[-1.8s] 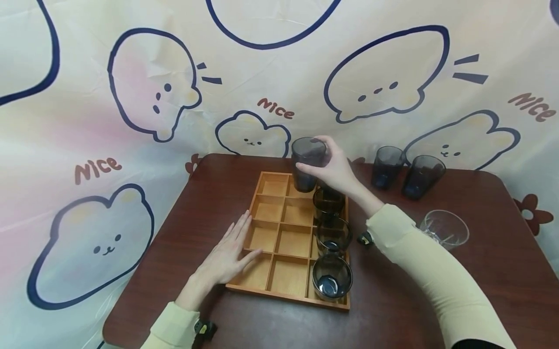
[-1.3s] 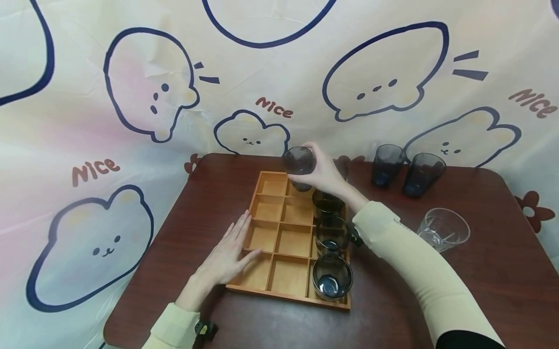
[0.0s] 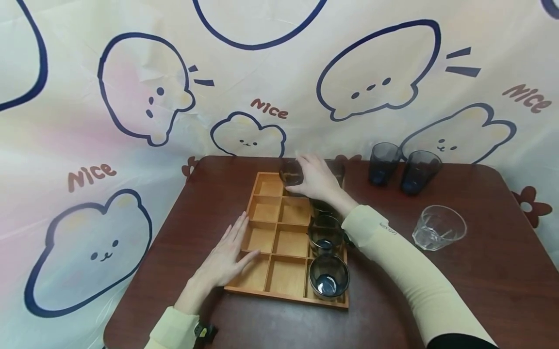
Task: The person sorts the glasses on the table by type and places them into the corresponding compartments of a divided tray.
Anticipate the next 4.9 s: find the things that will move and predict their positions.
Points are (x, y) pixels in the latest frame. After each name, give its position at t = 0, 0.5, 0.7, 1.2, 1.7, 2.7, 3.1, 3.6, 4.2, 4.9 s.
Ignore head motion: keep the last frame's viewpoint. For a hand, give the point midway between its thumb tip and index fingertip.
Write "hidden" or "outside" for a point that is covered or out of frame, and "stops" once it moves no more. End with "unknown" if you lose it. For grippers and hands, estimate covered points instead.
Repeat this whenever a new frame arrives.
tall smoky gray glass: (383, 164) (383, 164) (383, 164) (383, 164) (383, 164) (378, 163) (377, 163) (373, 162) (364, 157) (321, 160)
right hand: (285, 170) (284, 169) (283, 164) (332, 140) (372, 136) (376, 154) (375, 159) (371, 157) (362, 149) (319, 152)

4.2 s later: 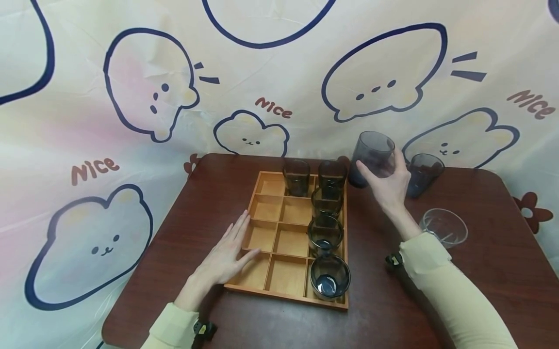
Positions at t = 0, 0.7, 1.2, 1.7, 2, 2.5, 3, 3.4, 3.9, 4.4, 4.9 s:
tall smoky gray glass: (370, 158) (328, 160) (292, 182) (288, 192) (287, 196) (288, 197) stops
right hand: (366, 151) (324, 153) (283, 174) (280, 187) (280, 194) (283, 197) (284, 198) (285, 197) (282, 180) (353, 131) (402, 137)

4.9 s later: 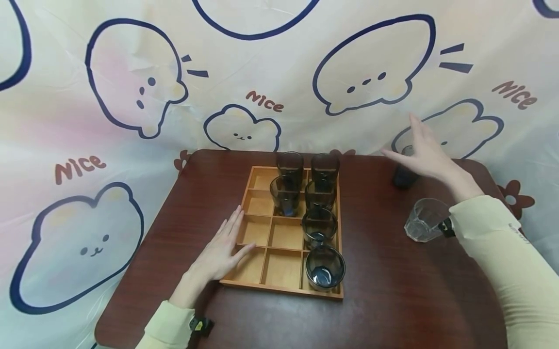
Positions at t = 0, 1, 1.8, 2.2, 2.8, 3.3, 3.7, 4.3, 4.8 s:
tall smoky gray glass: (406, 171) (411, 166) (408, 168) (397, 168) (373, 178) (358, 186) (332, 186) (290, 210) (282, 219)
right hand: (392, 130) (411, 158) (401, 160) (390, 158) (366, 165) (350, 168) (324, 170) (279, 197) (271, 216)

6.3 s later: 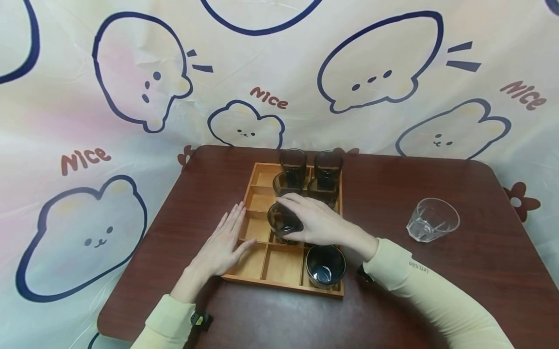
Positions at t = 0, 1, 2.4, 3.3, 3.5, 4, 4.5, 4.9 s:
clear faceted glass: (431, 220) (431, 220) (431, 220) (418, 215) (412, 211) (379, 192) (323, 161) (288, 153)
right hand: (273, 218) (332, 195) (424, 208) (413, 204) (407, 198) (375, 170) (316, 132) (284, 126)

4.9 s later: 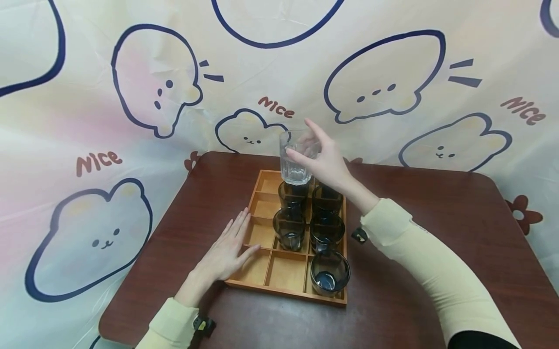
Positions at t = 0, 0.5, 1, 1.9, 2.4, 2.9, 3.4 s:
clear faceted glass: (298, 158) (290, 150) (274, 152) (266, 170) (267, 173) (270, 175) hidden
right hand: (292, 133) (287, 125) (268, 134) (259, 166) (261, 170) (264, 173) unknown

